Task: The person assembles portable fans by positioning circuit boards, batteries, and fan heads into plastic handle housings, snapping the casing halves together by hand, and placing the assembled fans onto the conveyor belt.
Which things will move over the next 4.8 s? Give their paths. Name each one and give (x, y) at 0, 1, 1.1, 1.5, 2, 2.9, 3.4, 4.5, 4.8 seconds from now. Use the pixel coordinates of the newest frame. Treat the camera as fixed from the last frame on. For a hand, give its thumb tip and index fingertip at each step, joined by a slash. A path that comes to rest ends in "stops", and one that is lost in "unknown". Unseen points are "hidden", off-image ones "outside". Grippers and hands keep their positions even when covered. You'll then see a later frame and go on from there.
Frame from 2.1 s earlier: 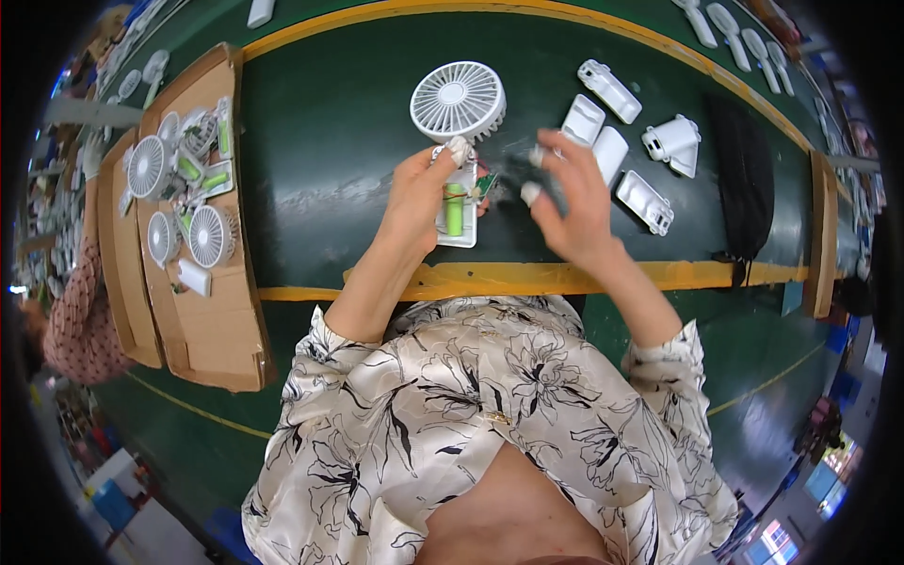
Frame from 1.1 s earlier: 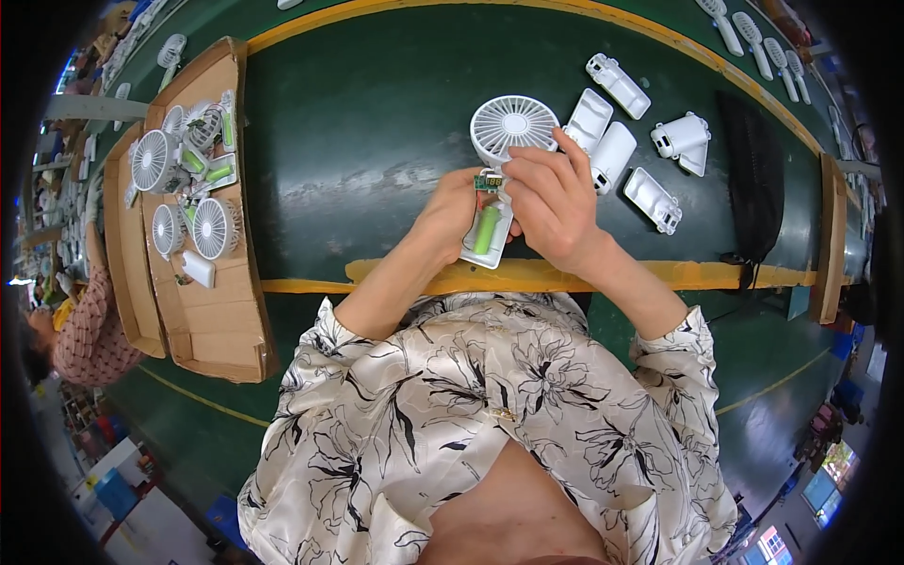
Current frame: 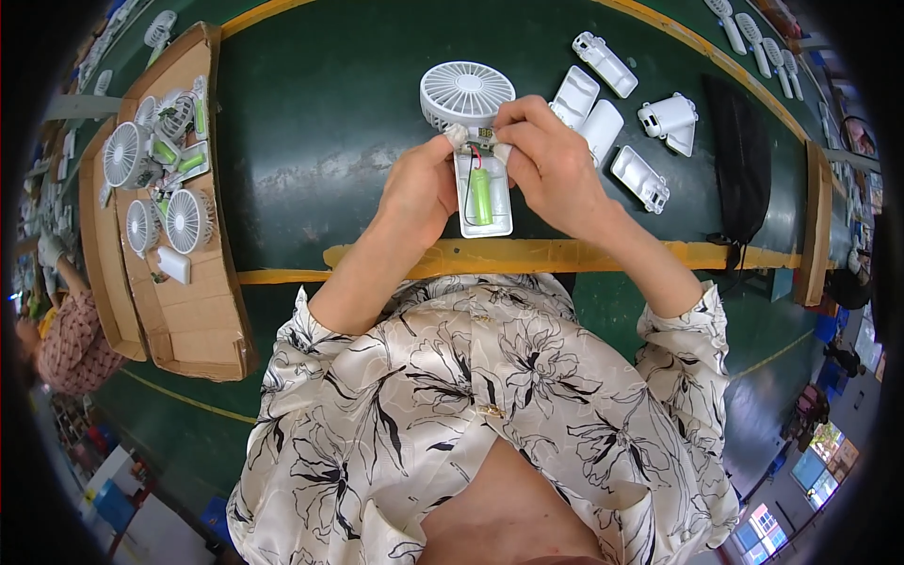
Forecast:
white handheld fan with green battery: (475, 144) (472, 149) (471, 151) (472, 156) (474, 158) (480, 162) stops
left hand: (454, 130)/(481, 128) (456, 139)/(480, 144) (457, 142)/(479, 148) (453, 148)/(473, 155) (472, 183)/(486, 173) (482, 204)/(495, 176) stops
right hand: (513, 149)/(507, 140) (508, 162)/(502, 154) (506, 167)/(498, 157) (505, 187)/(498, 171) (500, 197)/(497, 182) (507, 200)/(505, 182) (508, 203)/(504, 183) (515, 192)/(504, 176) (513, 199)/(504, 177)

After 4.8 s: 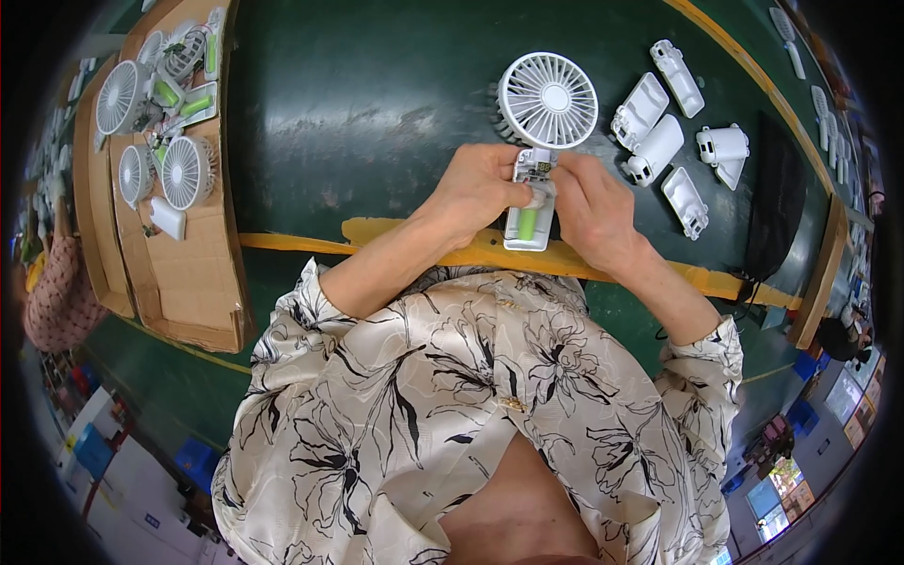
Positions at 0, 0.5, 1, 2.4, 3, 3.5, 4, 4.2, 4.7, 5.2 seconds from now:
white handheld fan with green battery: (538, 150) (555, 149) (562, 159) (600, 132) (515, 131) (504, 133) (498, 131) (498, 127) (484, 125) (485, 123)
white plastic handle cover: (678, 78) (678, 78) (678, 78) (678, 78) (678, 58) (573, 167) (556, 189) (488, 192) (506, 167) (506, 164)
left hand: (536, 196)/(546, 173) (528, 163)/(538, 165) (531, 160)/(537, 164) (511, 126)/(523, 116) (496, 134)/(508, 128) (499, 135)/(511, 132) (476, 105)/(505, 119) (449, 94)/(507, 121) (449, 95)/(512, 118) (457, 95)/(510, 113)
right hand: (561, 196)/(558, 173) (559, 187)/(561, 173) (557, 181)/(561, 175) (564, 142)/(574, 116) (684, 86)/(684, 46) (576, 197)/(591, 152) (558, 222)/(586, 162) (501, 232)/(516, 173) (511, 194)/(536, 144) (514, 185)/(530, 144)

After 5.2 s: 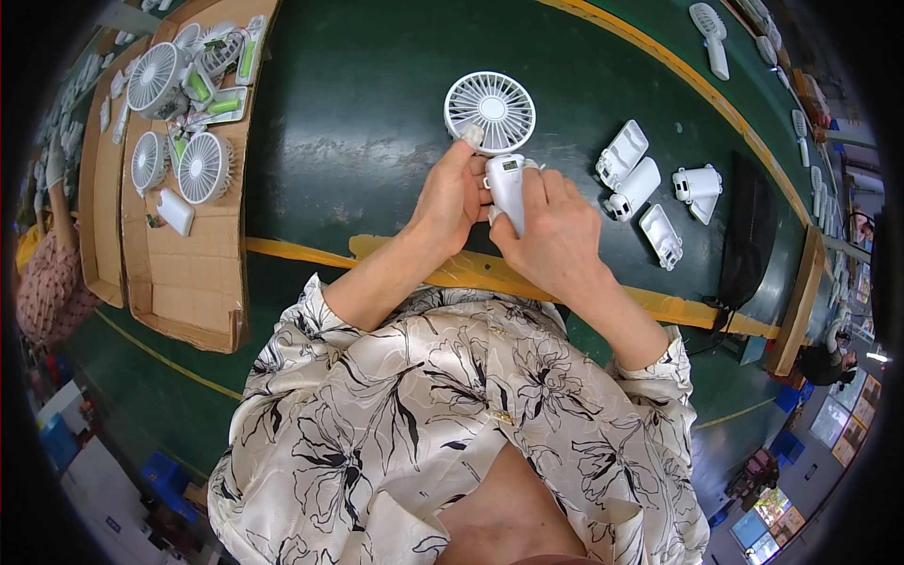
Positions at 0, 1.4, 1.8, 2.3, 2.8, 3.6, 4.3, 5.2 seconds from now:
white handheld fan with green battery: (500, 155) (548, 146) (539, 144) outside outside outside hidden hidden
white plastic handle cover: (510, 194) (549, 194) (547, 193) (528, 30) outside outside hidden hidden
white handheld fan with green battery: hidden hidden hidden outside outside (574, 13) (475, 127) (509, 178)
left hand: (469, 133)/(512, 153) (523, 174)/(529, 141) (516, 166)/(522, 139) (503, 15)/(505, 6) outside (575, 31)/(574, 25) (499, 163)/(498, 154) (513, 216)/(514, 198)
right hand: (512, 215)/(528, 180) (507, 198)/(509, 178) (507, 195)/(505, 177) (513, 118)/(527, 84) (494, 125)/(502, 95) (496, 146)/(491, 139) (490, 57)/(533, 23) (567, 161)/(554, 139)

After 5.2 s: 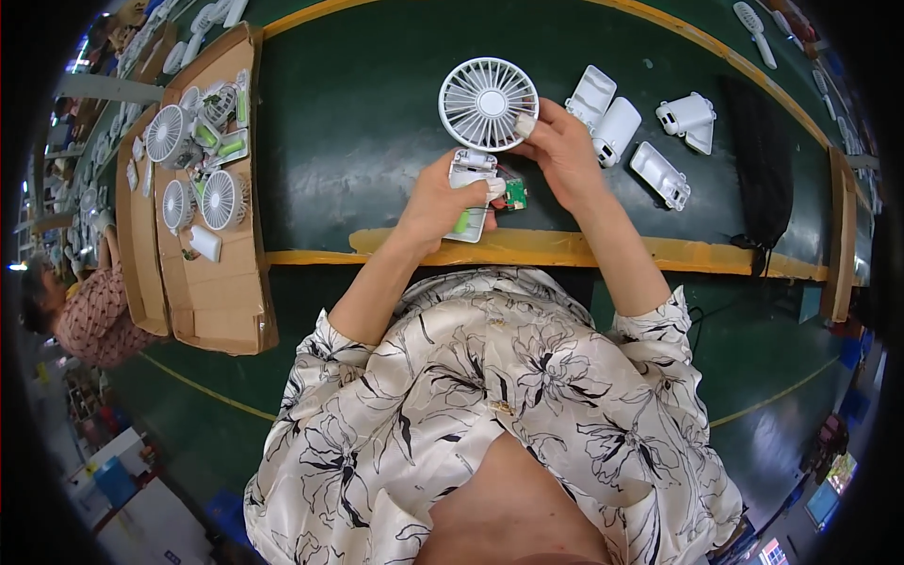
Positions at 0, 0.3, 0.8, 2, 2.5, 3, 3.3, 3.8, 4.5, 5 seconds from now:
white handheld fan with green battery: (479, 151) (487, 151) (449, 131) (473, 174) (468, 149) (476, 156) stops
left hand: (488, 184)/(489, 169) (493, 170)/(499, 157) (452, 132)/(469, 139) (475, 172)/(492, 183) (457, 149)/(481, 149) (459, 152)/(482, 152) (457, 151)/(490, 149) (452, 149)/(488, 148) (455, 149)/(487, 152) (458, 160)/(485, 159)
right hand: (520, 117)/(508, 103) (532, 119)/(520, 101) (528, 147)/(535, 113) (483, 186)/(473, 170) (495, 195)/(494, 190) (512, 171)/(500, 158) (509, 168)/(501, 156) (512, 162)/(500, 157) (507, 167)/(498, 158) (513, 185)/(501, 169)

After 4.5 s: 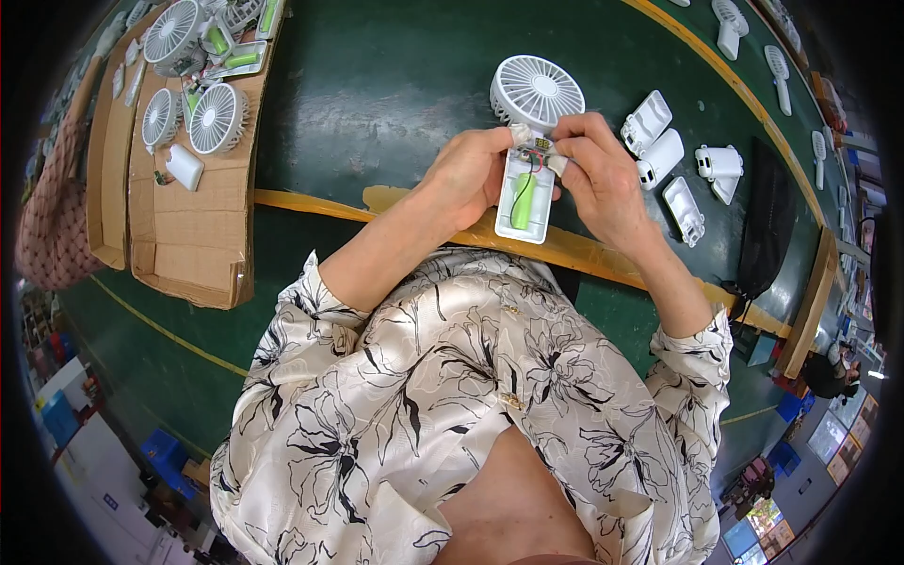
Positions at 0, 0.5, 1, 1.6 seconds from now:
right hand: (566, 163)/(562, 153) (563, 183)/(562, 164) stops

